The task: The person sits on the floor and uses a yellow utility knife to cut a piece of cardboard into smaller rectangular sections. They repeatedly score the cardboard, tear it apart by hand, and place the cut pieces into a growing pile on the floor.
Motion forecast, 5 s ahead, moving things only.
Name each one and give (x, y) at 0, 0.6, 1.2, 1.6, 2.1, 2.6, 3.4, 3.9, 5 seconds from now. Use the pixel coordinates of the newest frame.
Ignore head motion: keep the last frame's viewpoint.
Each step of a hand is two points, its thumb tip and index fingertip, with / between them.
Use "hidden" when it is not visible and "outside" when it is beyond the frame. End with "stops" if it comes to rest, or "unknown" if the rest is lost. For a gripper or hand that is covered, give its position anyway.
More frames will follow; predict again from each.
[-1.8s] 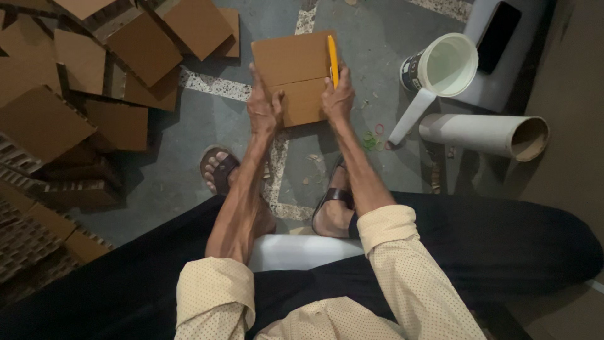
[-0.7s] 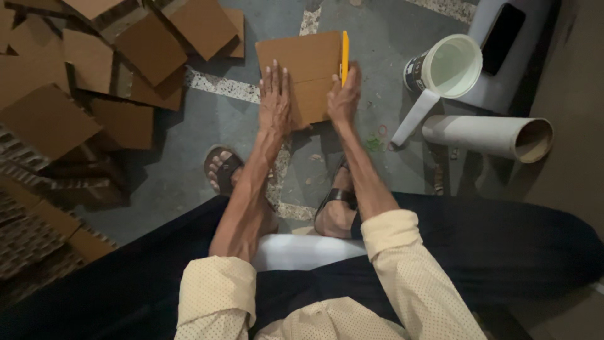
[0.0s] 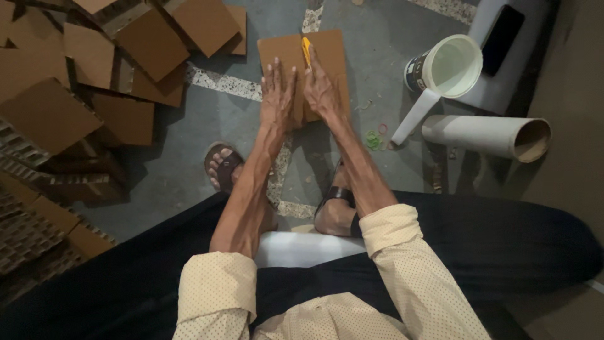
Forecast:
yellow utility knife: (307, 54) (312, 98) (317, 137) (322, 138) (317, 68) (315, 69) (313, 62) (310, 53) (319, 109)
left hand: (300, 122)/(292, 68) (286, 97)/(292, 66) (292, 99)/(292, 66) (291, 97)/(294, 63) (295, 107)/(303, 71) (294, 114)/(303, 72) (292, 107)/(302, 71) (293, 114)/(298, 74) (291, 109)/(292, 69)
right hand: (311, 74)/(316, 47) (313, 118)/(319, 93) (316, 158)/(326, 134) (323, 145)/(328, 132) (315, 75)/(320, 49) (314, 77)/(316, 51) (313, 70)/(314, 44) (312, 62)/(312, 39) (324, 118)/(322, 96)

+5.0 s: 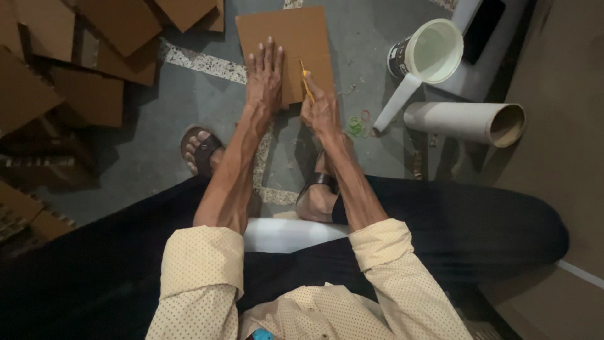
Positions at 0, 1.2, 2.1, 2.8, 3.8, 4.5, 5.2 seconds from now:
yellow utility knife: (307, 85) (315, 114) (298, 38) (292, 17) (312, 95) (314, 99) (315, 108)
left hand: (277, 87)/(278, 44) (282, 93)/(277, 42) (274, 69)/(278, 42) (282, 88)/(279, 44) (277, 82)/(279, 45) (277, 77)/(279, 43) (275, 75)/(279, 39)
right hand: (312, 96)/(309, 71) (313, 129)/(313, 104) (301, 56)/(307, 26) (301, 38)/(300, 11) (314, 111)/(313, 87) (311, 113)/(313, 88) (313, 118)/(313, 95)

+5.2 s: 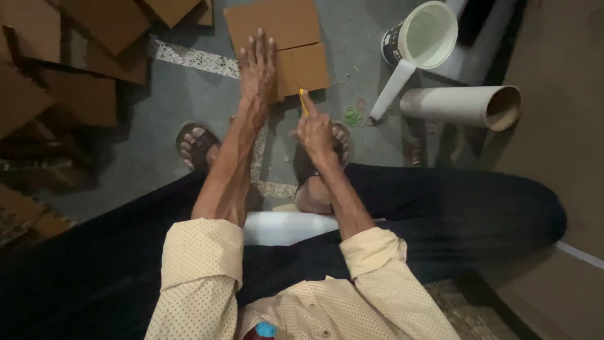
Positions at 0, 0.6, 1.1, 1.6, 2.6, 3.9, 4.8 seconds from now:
yellow utility knife: (304, 103) (305, 107) (302, 136) stops
brown honeycomb cardboard piece: (285, 73) (285, 73) (285, 73) (291, 71) (295, 77) (287, 48) outside
left hand: (267, 70)/(270, 33) (272, 76)/(269, 33) (277, 92)/(269, 34) (284, 103)/(276, 40) (307, 61)/(293, 53) (287, 72)/(279, 24) (235, 39)/(205, 0)
right hand: (307, 112)/(306, 89) (301, 124)/(302, 105) (311, 106)/(330, 104) (326, 75)/(331, 79) (333, 69)/(339, 59) (367, 21)/(370, 27) (307, 37)/(322, 30)

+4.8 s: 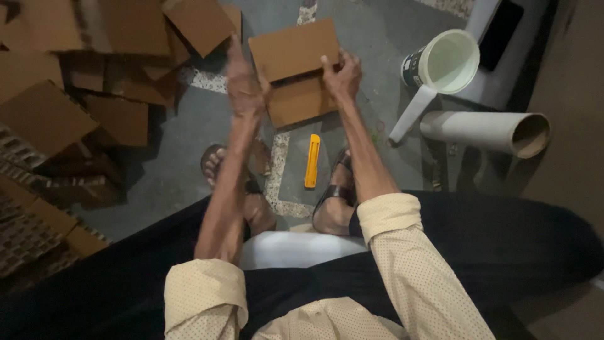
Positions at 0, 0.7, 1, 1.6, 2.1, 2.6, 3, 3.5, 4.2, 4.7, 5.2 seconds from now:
yellow utility knife: (311, 161) (311, 161) (311, 161) (311, 161) (311, 161) (311, 161) (311, 161) (311, 161) (318, 162) (360, 106) (349, 94)
brown honeycomb cardboard piece: (294, 50) (309, 72) (306, 80) (302, 73) (302, 77) (307, 60) (290, 63) (174, 30) (122, 34) stops
left hand: (255, 66)/(230, 32) (303, 70)/(288, 52) (309, 77)/(298, 55) (313, 76)/(308, 60) (307, 79)/(309, 63) (307, 73)/(311, 55) (284, 76)/(285, 29) (161, 12)/outside (282, 66)/(280, 26) (278, 79)/(273, 45) (283, 84)/(273, 40)
right hand: (324, 61)/(339, 54) (352, 54)/(350, 47) (343, 58)/(330, 57) (317, 69)/(317, 49) (330, 60)/(326, 54) (380, 56)/(373, 52) (348, 79)/(372, 82) (358, 15)/(359, 14) (317, 154)/(324, 155) (348, 101)/(355, 97) (326, 102)/(352, 84)

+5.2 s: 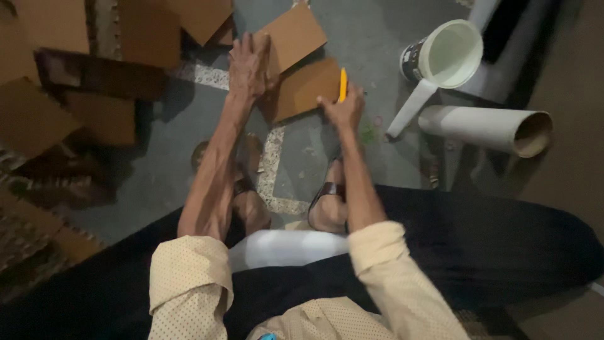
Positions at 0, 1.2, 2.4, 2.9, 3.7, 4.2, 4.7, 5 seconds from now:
yellow utility knife: (343, 90) (334, 78) (334, 76) (339, 72) (293, 51) stops
left hand: (275, 79)/(264, 33) (275, 76)/(256, 48) (287, 117)/(267, 64) (294, 126)/(276, 64) (281, 106)/(277, 68) (279, 101)/(277, 66) (280, 108)/(277, 71) (279, 101)/(278, 67)
right hand: (320, 98)/(346, 79) (316, 93)/(337, 66) (315, 90)/(335, 67) (323, 81)/(346, 59) (295, 57)/(297, 37) stops

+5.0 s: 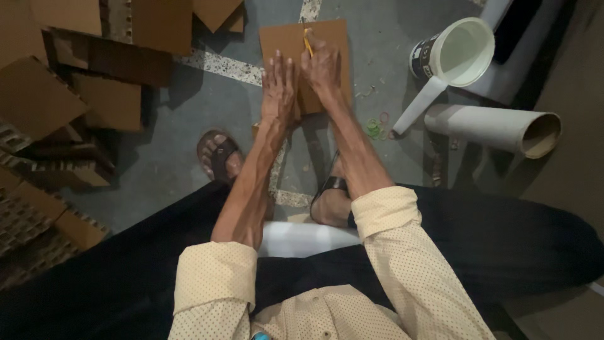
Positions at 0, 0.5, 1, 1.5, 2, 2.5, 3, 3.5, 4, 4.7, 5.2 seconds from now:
yellow utility knife: (308, 44) (313, 84) (318, 124) (318, 130) (318, 127) (319, 126) (320, 132) (341, 94) (326, 55) (324, 57) (322, 52)
left hand: (287, 96)/(287, 61) (282, 85)/(288, 54) (285, 93)/(287, 57) (304, 118)/(288, 56) (301, 113)/(289, 55) (303, 121)/(311, 62) (301, 123)/(310, 62) (303, 125)/(309, 64) stops
right hand: (307, 49)/(309, 35) (312, 89)/(311, 73) (318, 132)/(317, 114) (316, 139)/(319, 118) (316, 140)/(322, 114) (316, 145)/(319, 119) (314, 147)/(319, 122) (335, 105)/(343, 81) (323, 61)/(331, 37) (321, 64)/(326, 40) (321, 55)/(324, 32)

